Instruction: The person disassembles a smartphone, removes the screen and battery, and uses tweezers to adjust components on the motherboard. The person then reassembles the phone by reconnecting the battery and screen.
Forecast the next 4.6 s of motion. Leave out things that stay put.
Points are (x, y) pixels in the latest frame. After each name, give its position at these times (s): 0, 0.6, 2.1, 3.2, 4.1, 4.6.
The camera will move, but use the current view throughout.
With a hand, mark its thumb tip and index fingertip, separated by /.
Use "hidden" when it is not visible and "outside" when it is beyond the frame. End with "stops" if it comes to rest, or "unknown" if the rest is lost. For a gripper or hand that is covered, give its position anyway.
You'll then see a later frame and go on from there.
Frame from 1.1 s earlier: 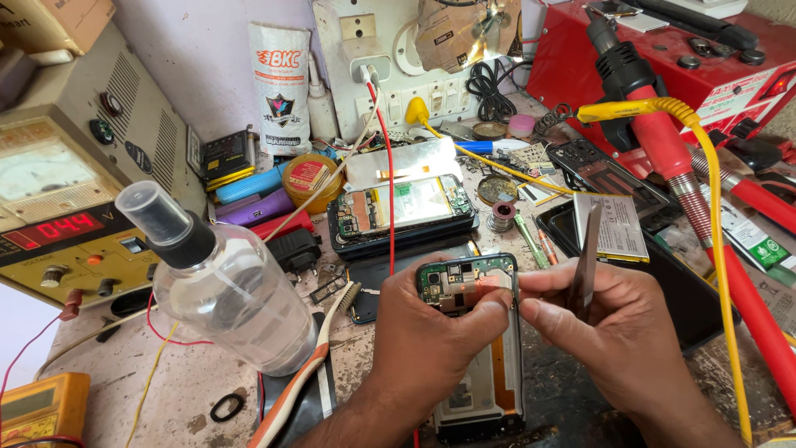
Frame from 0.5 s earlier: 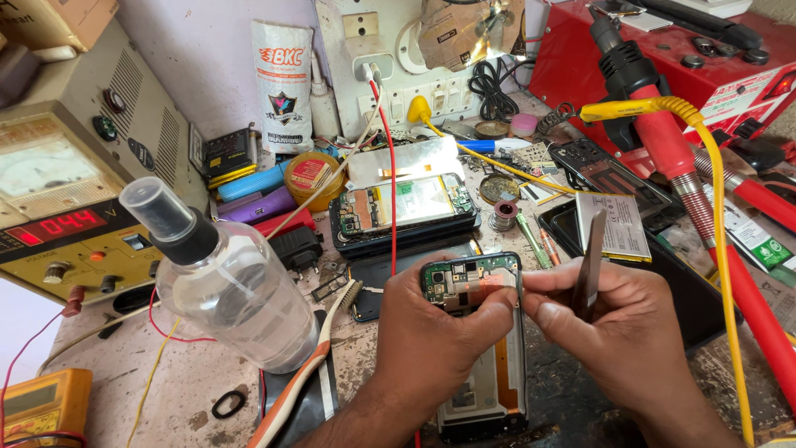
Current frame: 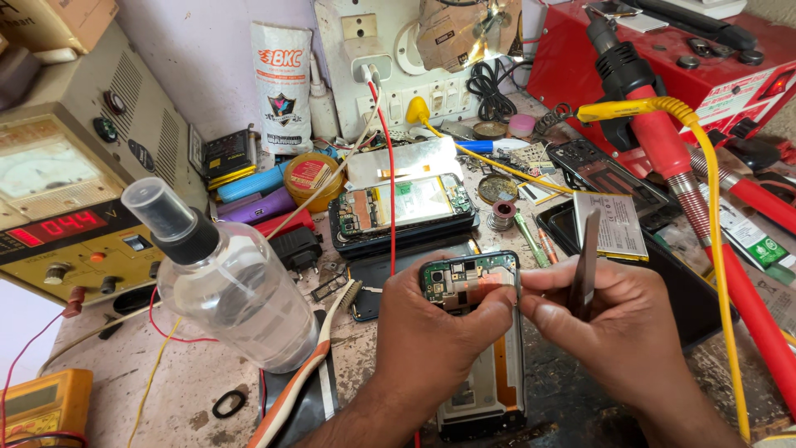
opened smartphone with exposed motherboard: (476, 345) (468, 341) (487, 357) (518, 387) (489, 389) (489, 389)
metal tweezers: (586, 266) (542, 278) (575, 249) (570, 355) hidden hidden
black plastic motherboard cover: hidden hidden hidden (429, 275) (429, 275) (440, 264)
left hand: (508, 295)/(501, 287) (490, 286)/(483, 289) (518, 311)/(511, 316) (464, 405)/(440, 323) (391, 372)/(362, 362) (392, 405)/(348, 379)
right hand: (536, 304)/(527, 278) (526, 340)/(513, 285) (539, 307)/(530, 298) (555, 371)/(556, 349) (502, 290)/(518, 277) (417, 290)/(431, 246)

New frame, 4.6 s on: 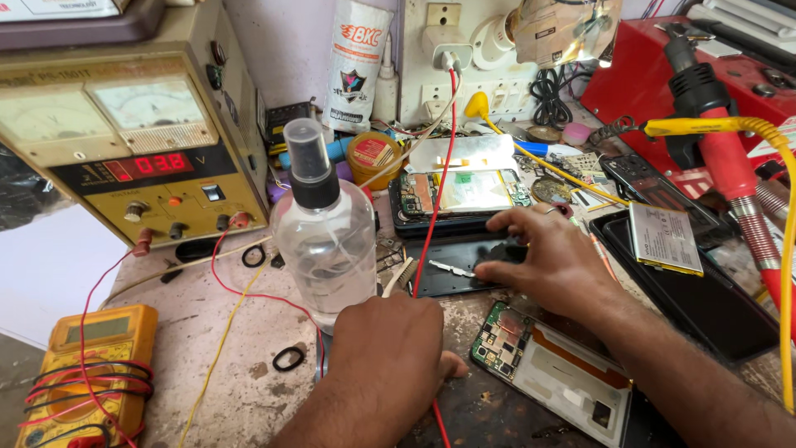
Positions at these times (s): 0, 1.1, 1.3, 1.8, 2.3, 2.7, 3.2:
black plastic motherboard cover: (502, 254) (484, 341) (485, 340) (500, 336) (485, 337) stops
left hand: (462, 375)/(419, 345) (464, 368)/(457, 346) (474, 364)/(465, 331) (473, 351)/(482, 325) (459, 331)/(475, 324) (452, 348)/(458, 345) (484, 359)/(472, 328)
right hand: (482, 274)/(498, 235) (491, 307)/(493, 304) (492, 308)/(494, 306) (510, 292)/(507, 294) (492, 298)/(496, 305) (494, 300)/(498, 304) (490, 311)/(502, 313)

